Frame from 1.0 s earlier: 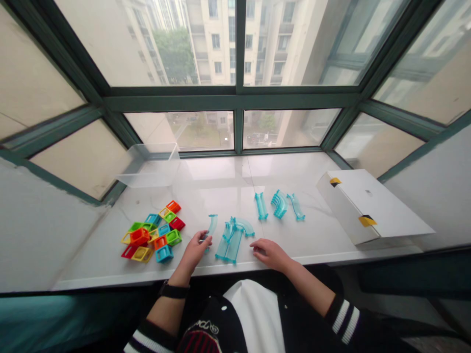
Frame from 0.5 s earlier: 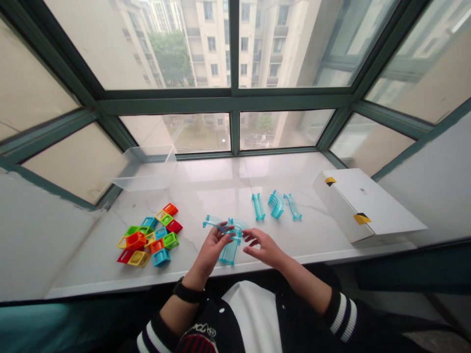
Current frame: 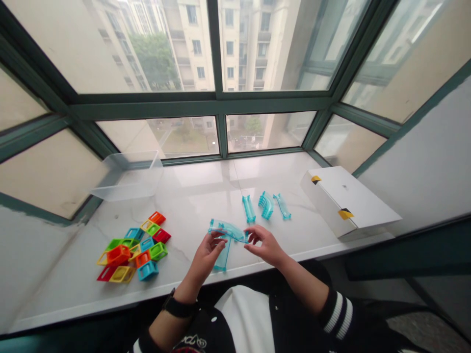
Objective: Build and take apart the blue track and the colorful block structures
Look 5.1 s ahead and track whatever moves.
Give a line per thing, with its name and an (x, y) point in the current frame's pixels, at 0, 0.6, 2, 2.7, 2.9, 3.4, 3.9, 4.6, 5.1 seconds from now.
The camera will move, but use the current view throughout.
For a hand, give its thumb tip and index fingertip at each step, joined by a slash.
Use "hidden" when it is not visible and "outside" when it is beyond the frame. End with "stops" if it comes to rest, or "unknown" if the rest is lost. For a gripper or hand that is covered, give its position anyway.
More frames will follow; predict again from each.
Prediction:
wavy translucent blue track piece: (229, 230) (290, 200) (282, 203) stops
left hand: (223, 241)/(222, 232) (201, 249)/(202, 240) (202, 249)/(204, 241) (203, 249)/(204, 241) (203, 249)/(204, 241) (204, 249)/(204, 241) (204, 249)/(204, 241) (206, 251)/(204, 239) (223, 260)/(225, 247)
right hand: (245, 246)/(244, 233) (292, 209)/(299, 210) (283, 213)/(288, 210) (282, 215)/(289, 211) (282, 215)/(289, 211) (282, 215)/(289, 210) (283, 219)/(292, 211) (246, 245)/(239, 236) (246, 245)/(240, 243)

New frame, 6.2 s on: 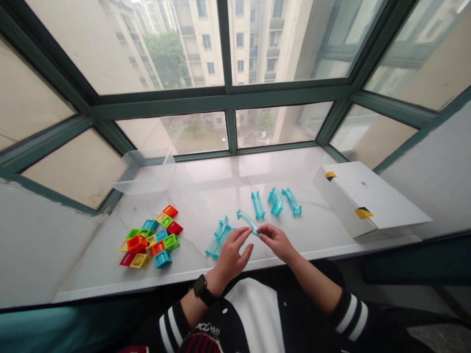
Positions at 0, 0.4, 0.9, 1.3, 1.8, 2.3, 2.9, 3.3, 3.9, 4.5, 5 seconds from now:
curved translucent blue track piece: (249, 221) (266, 206) (278, 198) stops
straight translucent blue track piece: (224, 240) (224, 240) (224, 240) (224, 240) (224, 240) (224, 240) (224, 240) (224, 240) (224, 240) (237, 241) (247, 238)
left hand: (250, 245)/(254, 229) (266, 229)/(270, 215) (278, 217)/(278, 202) (277, 217)/(276, 202) (278, 216)/(275, 201) (277, 216)/(275, 202) (277, 215)/(274, 202) (231, 216)/(232, 207) (219, 243)/(222, 235) (219, 245)/(224, 237) (213, 246)/(217, 236)
right hand: (259, 235)/(257, 233) (275, 222)/(273, 219) (285, 207)/(282, 206) (283, 206)/(281, 206) (283, 207)/(280, 205) (282, 207)/(280, 205) (282, 208)/(280, 204) (288, 221)/(286, 216) (234, 263)/(225, 251) (244, 248)/(243, 245) (256, 245)/(253, 242)

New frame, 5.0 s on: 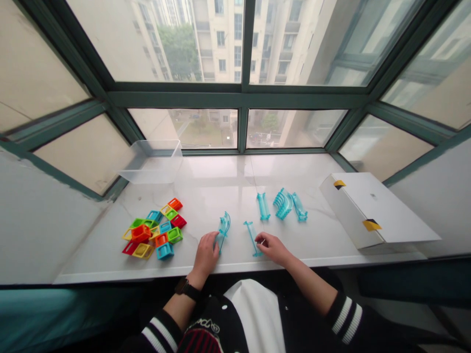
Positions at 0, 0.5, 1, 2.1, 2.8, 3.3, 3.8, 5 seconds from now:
straight translucent blue track piece: (252, 238) (249, 229) (247, 227) (266, 204) stops
left hand: (216, 243)/(220, 234) (245, 245)/(245, 238) (248, 243)/(247, 238) (268, 222)/(266, 213) (266, 221)/(263, 211) (265, 223)/(263, 212) (265, 224)/(262, 212) (230, 226)/(229, 217)
right hand: (259, 246)/(256, 243) (256, 248)/(251, 234) (257, 248)/(251, 241) (274, 217)/(268, 215) (272, 215)/(266, 212) (271, 218)/(267, 211) (271, 221)/(267, 210) (282, 231)/(278, 222)

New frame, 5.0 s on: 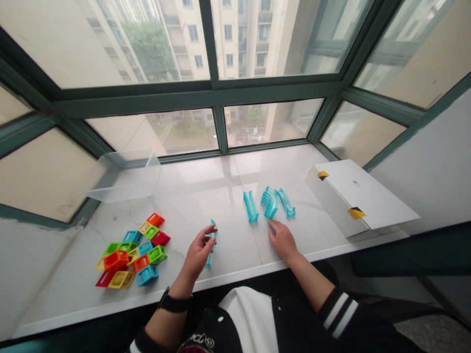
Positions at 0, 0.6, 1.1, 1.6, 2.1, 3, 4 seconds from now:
curved translucent blue track piece: (213, 227) (213, 227) (213, 227) (223, 234) (232, 224) (279, 192) (277, 196)
straight translucent blue track piece: (209, 255) (209, 255) (207, 249) (215, 250) (216, 246) (212, 243) (212, 241)
left hand: (215, 238)/(214, 226) (197, 247)/(196, 239) (212, 252)/(208, 240) (217, 256)/(219, 245) (215, 254)/(217, 244) (212, 250)/(212, 241) (212, 249)/(212, 242)
right hand: (272, 231)/(267, 222) (273, 228)/(268, 219) (257, 243)/(249, 236) (228, 255)/(221, 246) (241, 238)/(238, 236) (281, 206)/(278, 204) (277, 206)/(273, 204)

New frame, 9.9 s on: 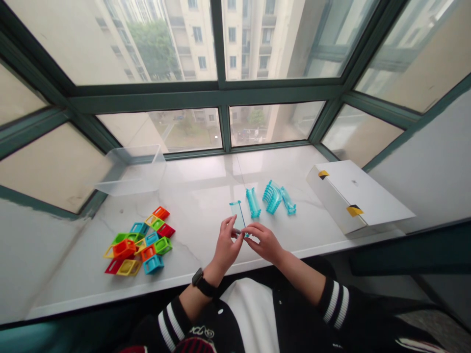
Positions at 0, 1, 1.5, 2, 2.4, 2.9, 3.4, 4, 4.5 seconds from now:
straight translucent blue track piece: (238, 218) (252, 200) stops
left hand: (242, 232)/(237, 215) (257, 219)/(254, 207) (256, 221)/(253, 208) (256, 222)/(253, 209) (256, 222)/(252, 210) (256, 223)/(252, 210) (218, 235)/(218, 231) (209, 246)/(208, 242) (208, 248)/(207, 242)
right hand: (247, 237)/(241, 231) (260, 209)/(256, 203) (260, 209)/(255, 203) (261, 211)/(258, 202) (262, 216)/(261, 204) (262, 218)/(261, 206) (284, 230)/(279, 224) (286, 224)/(287, 218) (286, 224)/(287, 217)

